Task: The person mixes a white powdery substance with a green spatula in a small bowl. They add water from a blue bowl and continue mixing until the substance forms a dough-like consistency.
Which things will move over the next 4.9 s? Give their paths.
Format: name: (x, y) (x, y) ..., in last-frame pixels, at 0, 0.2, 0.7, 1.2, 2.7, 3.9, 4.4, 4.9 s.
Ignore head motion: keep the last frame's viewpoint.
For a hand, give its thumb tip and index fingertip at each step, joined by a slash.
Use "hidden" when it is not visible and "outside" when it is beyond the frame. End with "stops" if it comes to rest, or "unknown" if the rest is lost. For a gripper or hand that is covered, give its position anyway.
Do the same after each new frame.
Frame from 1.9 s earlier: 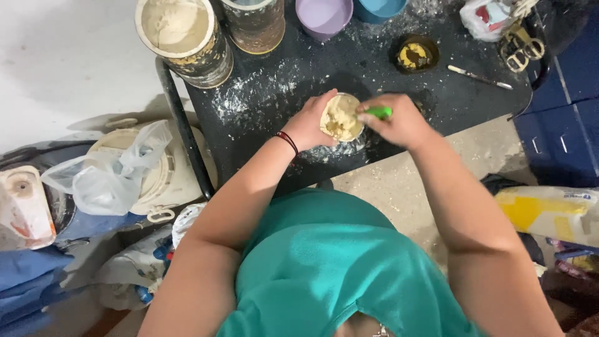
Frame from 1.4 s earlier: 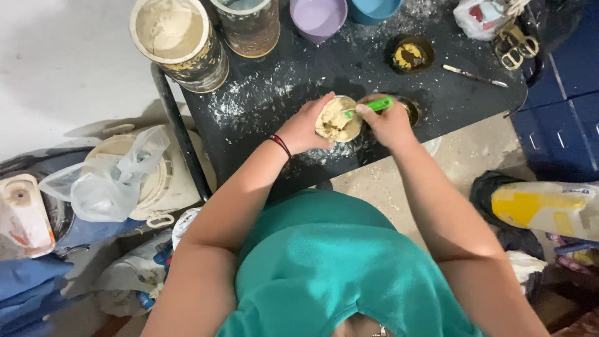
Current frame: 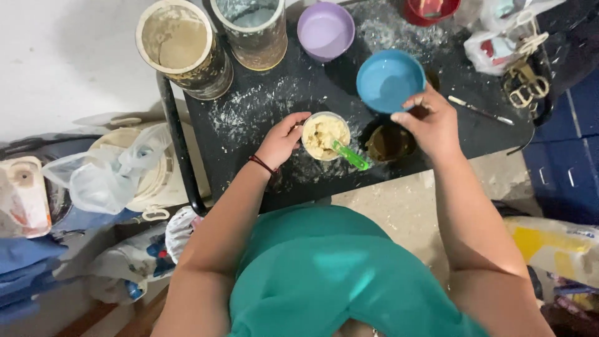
green spatula: (349, 154) (349, 154) (349, 154) (349, 154) (349, 154) (322, 140) (308, 130) (334, 122)
blue bowl: (391, 81) (377, 112) (367, 123) (366, 122) (381, 30) stops
left hand: (300, 126)/(308, 114) (300, 128)/(307, 118) (300, 129)/(307, 118) (300, 129)/(307, 118) (306, 139)/(307, 131) (290, 120)/(314, 113) (306, 129)/(326, 115) (296, 119)/(311, 107)
right hand: (392, 115)/(407, 106) (382, 141)/(395, 131) (379, 150)/(388, 141) (378, 150)/(387, 141) (361, 140)/(359, 123) (347, 138)/(342, 131) (335, 111)/(336, 119) (355, 127)/(368, 129)

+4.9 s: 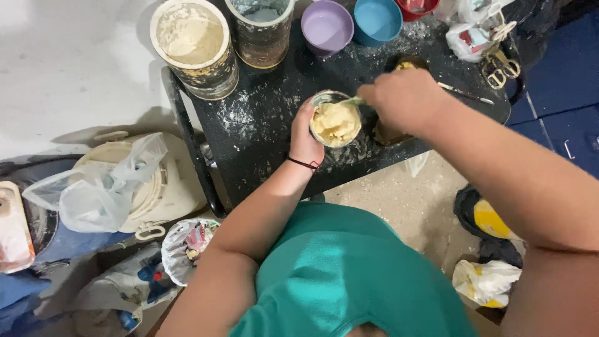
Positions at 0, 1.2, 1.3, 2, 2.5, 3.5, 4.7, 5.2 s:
small mixing bowl: (335, 120) (333, 121) (331, 119) (332, 120) (337, 122) (332, 109) (317, 99) (288, 105)
green spatula: (354, 101) (343, 109) (348, 112) (350, 110) (352, 108) (371, 119) (374, 122) (355, 120)
left hand: (310, 106)/(322, 94) (308, 102)/(323, 101) (303, 101)/(318, 100) (310, 101)/(324, 105) (313, 103)/(329, 106) (305, 90)/(321, 90) (286, 82)/(307, 80) (254, 94)/(275, 87)
right hand: (372, 104)/(385, 105) (361, 109)/(365, 113) (369, 117)/(374, 119) (362, 130)/(366, 125) (369, 115)/(374, 116) (383, 126)/(373, 120) (374, 139)/(369, 136) (354, 142)/(359, 132)

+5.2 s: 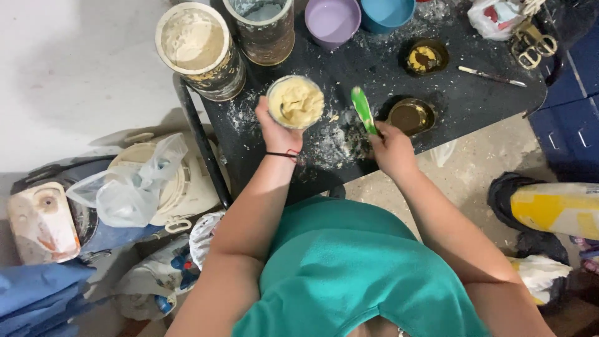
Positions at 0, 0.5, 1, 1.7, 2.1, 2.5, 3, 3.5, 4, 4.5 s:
small mixing bowl: (296, 102) (280, 113) (311, 111) (339, 121) (353, 115) (341, 108) (340, 114) (334, 114) (335, 122) (341, 128)
green spatula: (366, 115) (340, 141) (335, 120) (345, 92) (365, 85) (355, 126) (350, 129) (348, 125) (349, 116) (346, 128)
left hand: (261, 93)/(283, 85) (246, 105)/(267, 99) (280, 96)/(302, 93) (323, 105)/(331, 94) (336, 95)/(338, 92) (319, 96)/(319, 79) (314, 102)/(326, 95) (307, 99)/(319, 95) (308, 104)/(326, 100) (317, 112)/(332, 111)
right hand: (365, 138)/(371, 127) (353, 149)/(350, 142) (361, 127)/(345, 116) (374, 91)/(362, 86) (396, 85)/(381, 70) (365, 125)/(379, 135) (367, 120)/(373, 129) (376, 127)/(379, 132) (375, 121)/(381, 128) (370, 129)/(376, 138)

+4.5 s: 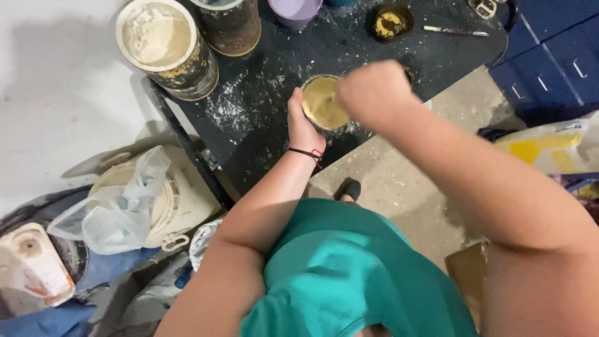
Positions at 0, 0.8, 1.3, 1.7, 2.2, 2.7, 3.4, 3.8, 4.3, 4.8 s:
small mixing bowl: (326, 102) (367, 91) (364, 87) (351, 79) (347, 79) (362, 69) (368, 74) (370, 82) (382, 93) (394, 83)
green spatula: (331, 99) (370, 95) (395, 91) (393, 59) (425, 69) (437, 77) (405, 48) (411, 99) (415, 76) (400, 51)
left hand: (299, 90)/(313, 87) (343, 85)/(353, 76) (337, 79)/(344, 71) (319, 70)/(334, 62) (316, 67)/(331, 61) (333, 58)/(345, 51) (325, 70)/(352, 56) (326, 74)/(360, 67) (339, 76)/(380, 67) (381, 63)/(387, 67)
right hand: (355, 94)/(362, 103) (416, 85)/(425, 92) (417, 82)/(428, 91) (423, 53)/(414, 45) (450, 75)/(443, 62) (453, 72)/(464, 87) (428, 63)/(421, 41) (437, 77)/(414, 88) (431, 71)/(417, 70) (418, 31)/(411, 36)

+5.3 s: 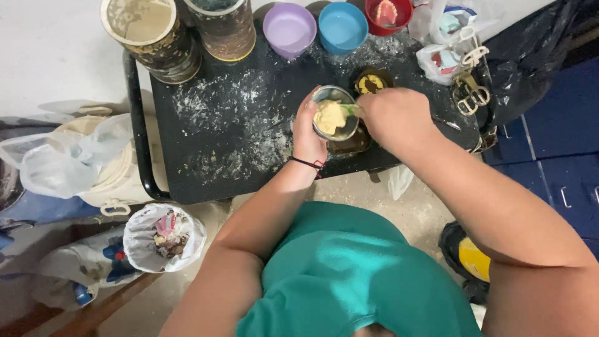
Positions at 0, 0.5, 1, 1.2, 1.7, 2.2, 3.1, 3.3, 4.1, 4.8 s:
small mixing bowl: (334, 113) (341, 124) (335, 118) (342, 119) (294, 113) (306, 118) (339, 129) (340, 127) (359, 127) (346, 113)
green spatula: (350, 110) (345, 116) (350, 143) (366, 135) (371, 139) (369, 141) (349, 133) (352, 126) (375, 103) (354, 121)
left hand: (313, 101)/(319, 89) (322, 106)/(333, 96) (310, 102)/(322, 89) (313, 104)/(331, 97) (262, 106)/(281, 96) (273, 106)/(295, 97) (321, 114)/(335, 96) (325, 113)/(334, 98) (355, 113)/(350, 98) (333, 98)/(337, 84)
right hand: (367, 108)/(375, 113) (363, 111)/(362, 111) (355, 144)/(357, 141) (368, 139)/(372, 134) (377, 145)/(378, 138) (378, 149)/(378, 145) (369, 142)/(364, 141) (374, 133)/(369, 132) (389, 100)/(381, 91) (375, 133)/(372, 129)

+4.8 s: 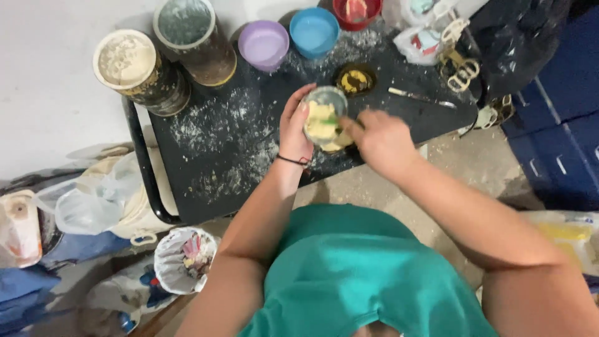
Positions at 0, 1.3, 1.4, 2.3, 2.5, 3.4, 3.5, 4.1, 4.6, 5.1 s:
small mixing bowl: (325, 114) (277, 125) (276, 129) (283, 138) (288, 136) (300, 132) (302, 131) (312, 128) (310, 129) (313, 123)
green spatula: (333, 121) (357, 132) (356, 127) (355, 131) (357, 128) (373, 130) (374, 132) (348, 132) (353, 141) (329, 149)
left hand: (309, 103)/(311, 88) (240, 124)/(257, 109) (240, 126)/(256, 112) (244, 139)/(264, 124) (248, 136)/(270, 120) (269, 128)/(283, 117) (274, 125)/(283, 117) (290, 112)/(301, 111) (295, 114)/(302, 109) (314, 120)/(307, 96)
right hand: (355, 128)/(352, 125) (364, 134)/(358, 127) (368, 127)/(359, 122) (372, 132)/(354, 127) (376, 131)/(358, 124) (395, 134)/(380, 129) (395, 137)/(382, 132) (374, 140)/(358, 131) (368, 144)/(367, 151) (338, 162)/(335, 150)

